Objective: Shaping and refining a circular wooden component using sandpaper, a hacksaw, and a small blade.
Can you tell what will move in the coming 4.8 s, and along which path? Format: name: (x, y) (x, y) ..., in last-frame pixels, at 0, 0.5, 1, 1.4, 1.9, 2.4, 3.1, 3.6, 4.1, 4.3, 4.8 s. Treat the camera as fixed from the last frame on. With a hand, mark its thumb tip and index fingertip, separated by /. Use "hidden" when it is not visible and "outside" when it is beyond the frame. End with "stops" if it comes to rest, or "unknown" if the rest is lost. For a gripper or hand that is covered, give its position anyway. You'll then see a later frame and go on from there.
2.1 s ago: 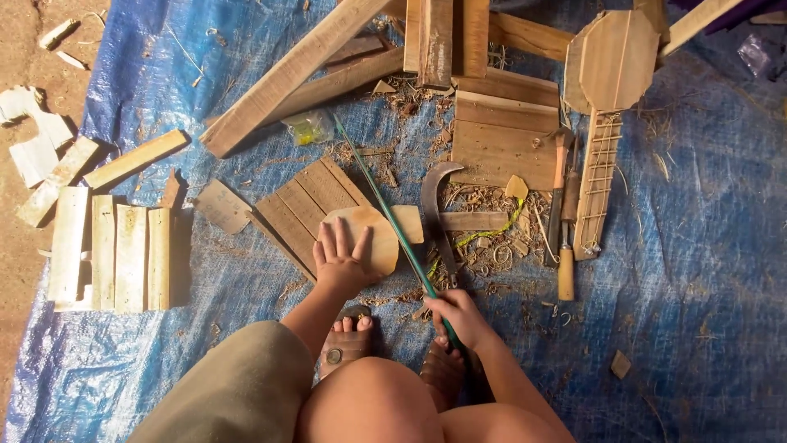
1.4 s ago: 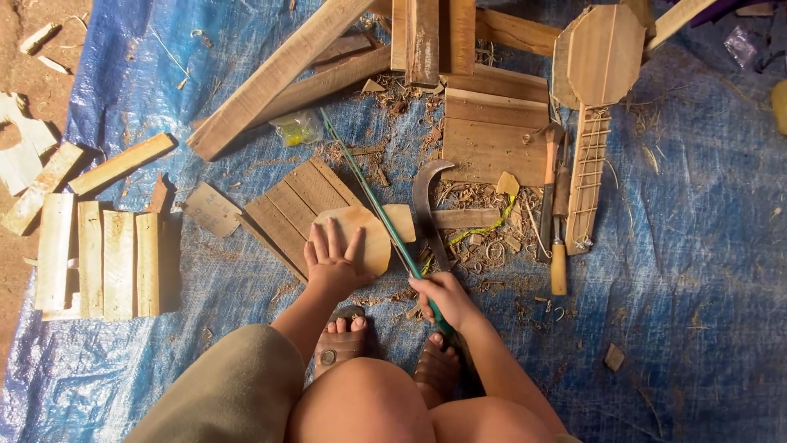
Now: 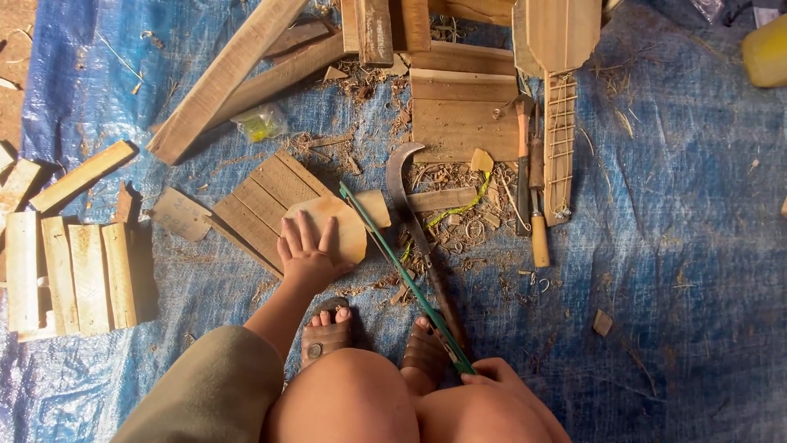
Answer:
green hacksaw: (421, 299) (373, 227) (380, 232) (376, 226) (376, 229) (394, 257) (378, 227) (387, 241) (402, 259) (405, 258) (411, 252)
right hand: (464, 377)/(475, 393) (401, 284)/(415, 306) (414, 303)/(419, 325) (412, 303)/(418, 322) (413, 304)/(421, 323) (435, 335)/(431, 343) (408, 278)/(425, 310) (422, 302)/(431, 327) (438, 319)/(446, 345) (441, 316)/(451, 343) (450, 299)/(465, 333)

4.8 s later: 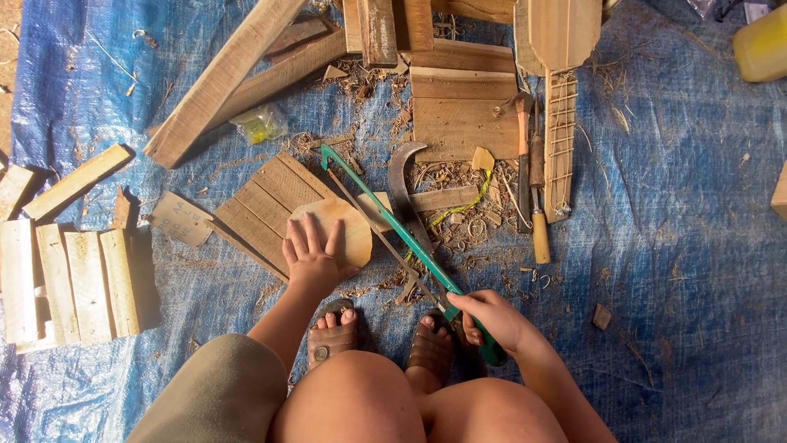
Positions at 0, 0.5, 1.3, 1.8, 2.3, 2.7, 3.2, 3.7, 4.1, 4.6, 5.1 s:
green hacksaw: (412, 249) (409, 251) (370, 221) (417, 277) (361, 210) (408, 271) (368, 217) (408, 272) (364, 210) (412, 267) (362, 207)
right hand: (452, 295)/(468, 328) (446, 298)/(463, 331) (396, 271)/(412, 295) (461, 351)/(472, 371) (388, 262)/(404, 281) (451, 342)/(459, 360) (394, 271)/(410, 293) (448, 343)/(466, 371) (393, 261)/(408, 288) (452, 337)/(456, 360) (390, 257)/(405, 277)

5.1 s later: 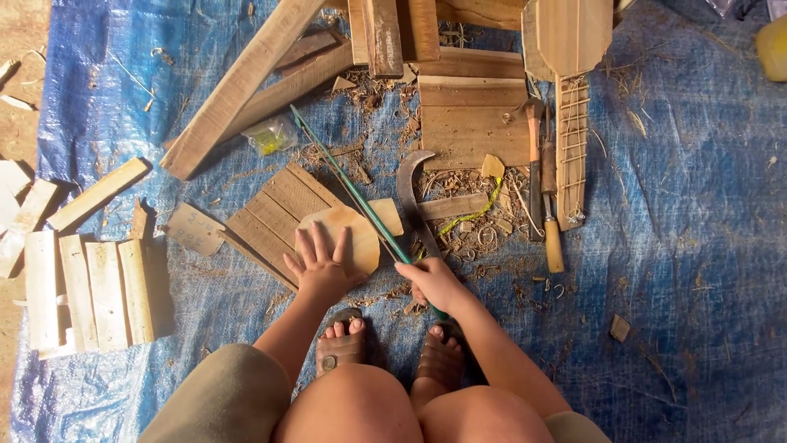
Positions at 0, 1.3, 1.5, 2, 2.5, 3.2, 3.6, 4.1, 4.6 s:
green hacksaw: (371, 218) (388, 250) (420, 280) (363, 213) (424, 280) (432, 294) (411, 270) (374, 219) (423, 283)
right hand: (400, 268)/(414, 288) (428, 320)/(443, 348) (473, 356)/(488, 386) (388, 257)/(400, 281) (477, 357)/(487, 386) (483, 373)/(496, 400) (449, 331)/(453, 354) (399, 275)/(413, 300) (466, 354)/(480, 379)

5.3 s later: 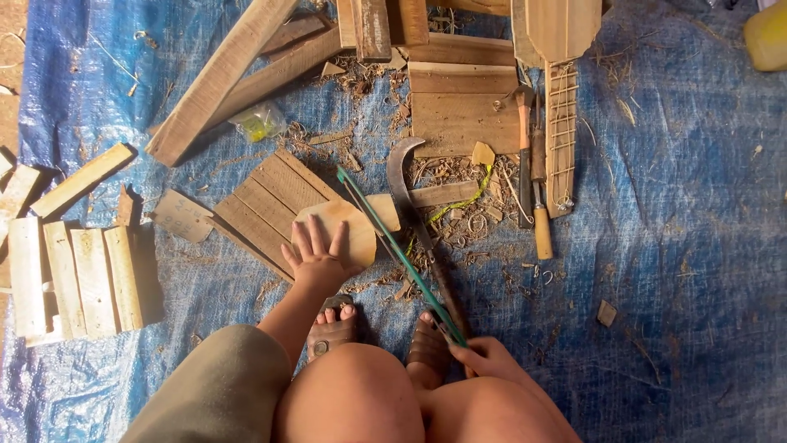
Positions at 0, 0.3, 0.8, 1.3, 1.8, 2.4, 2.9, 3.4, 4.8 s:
green hacksaw: (413, 274) (400, 249) (407, 268) (439, 255) (463, 252) (471, 257) (453, 251) (381, 215) (369, 212)
round wooden piece with tab: (342, 233) (341, 235) (342, 232) (344, 230) (346, 222) (341, 213) (336, 236) (333, 226) (330, 225)
left hand: (363, 271)/(342, 224) (360, 277)/(343, 226) (363, 270)/(343, 223) (364, 270)/(344, 221) (343, 258)/(348, 223) (337, 224)/(328, 210) (322, 216)/(306, 224) (354, 276)/(332, 216) (355, 269)/(323, 214)
right hand: (453, 350)/(464, 371) (431, 307)/(447, 331) (444, 341)/(451, 359) (477, 365)/(476, 376) (489, 348)/(484, 364) (492, 353)/(486, 367) (481, 352)/(476, 365) (422, 303)/(426, 317) (399, 282)/(405, 304)

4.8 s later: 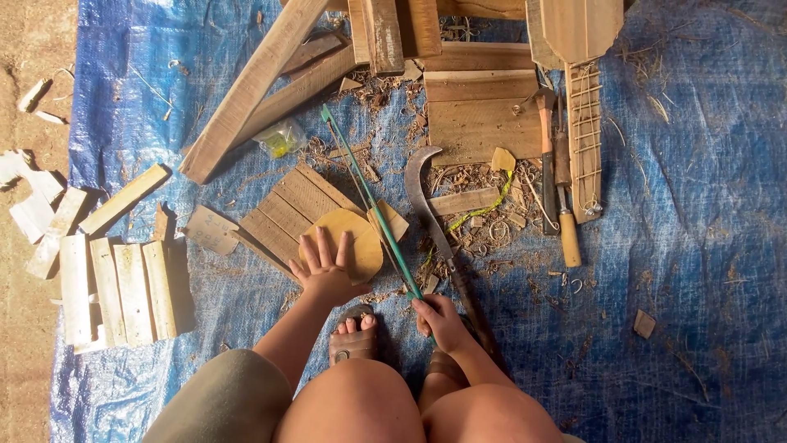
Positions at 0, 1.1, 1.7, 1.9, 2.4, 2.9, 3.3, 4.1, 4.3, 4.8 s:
green hacksaw: (384, 230) (378, 221) (395, 250) (404, 265) (403, 262) (386, 252) (412, 276) (431, 254) (480, 240) (509, 250)
left hand: (373, 287)/(341, 232) (372, 289)/(341, 233) (371, 291)/(346, 233) (371, 291)/(345, 233) (369, 296)/(348, 234) (373, 289)/(340, 236) (365, 293)/(344, 235) (366, 281)/(340, 230) (343, 253)/(300, 219) (336, 247)/(304, 222)
right hand: (415, 300)/(422, 323) (413, 291)/(417, 317) (429, 327)/(423, 338) (447, 341)/(449, 360) (448, 327)/(458, 348) (426, 315)/(443, 344) (459, 341)/(477, 369) (464, 338)/(460, 349) (495, 324)/(493, 338) (509, 322)/(527, 342)

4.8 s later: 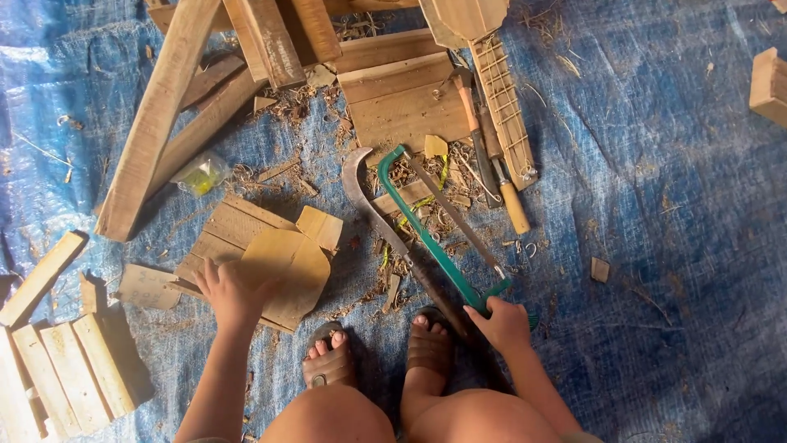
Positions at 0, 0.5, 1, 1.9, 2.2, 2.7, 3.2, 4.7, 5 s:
round wooden piece with tab: (289, 267) (282, 243) (272, 238) (283, 245) (287, 244) (285, 251) stops
curved billhook knife: (393, 240) (393, 240) (386, 239) (341, 233) (336, 256) (323, 252) (325, 251) stops
left hand: (278, 277)/(239, 260) (267, 261)/(261, 250) (258, 266)/(252, 242) (278, 264)/(264, 258) (280, 263)/(268, 263) (282, 263)/(268, 266) (279, 271)/(261, 275) stops
right hand: (470, 308)/(491, 323) (481, 303)/(489, 309) (417, 299)/(431, 276) (381, 312)/(391, 312) (372, 317)/(385, 321) (365, 310)/(378, 315) (367, 313)/(373, 318) (365, 320)/(376, 326) (370, 315)/(383, 321)

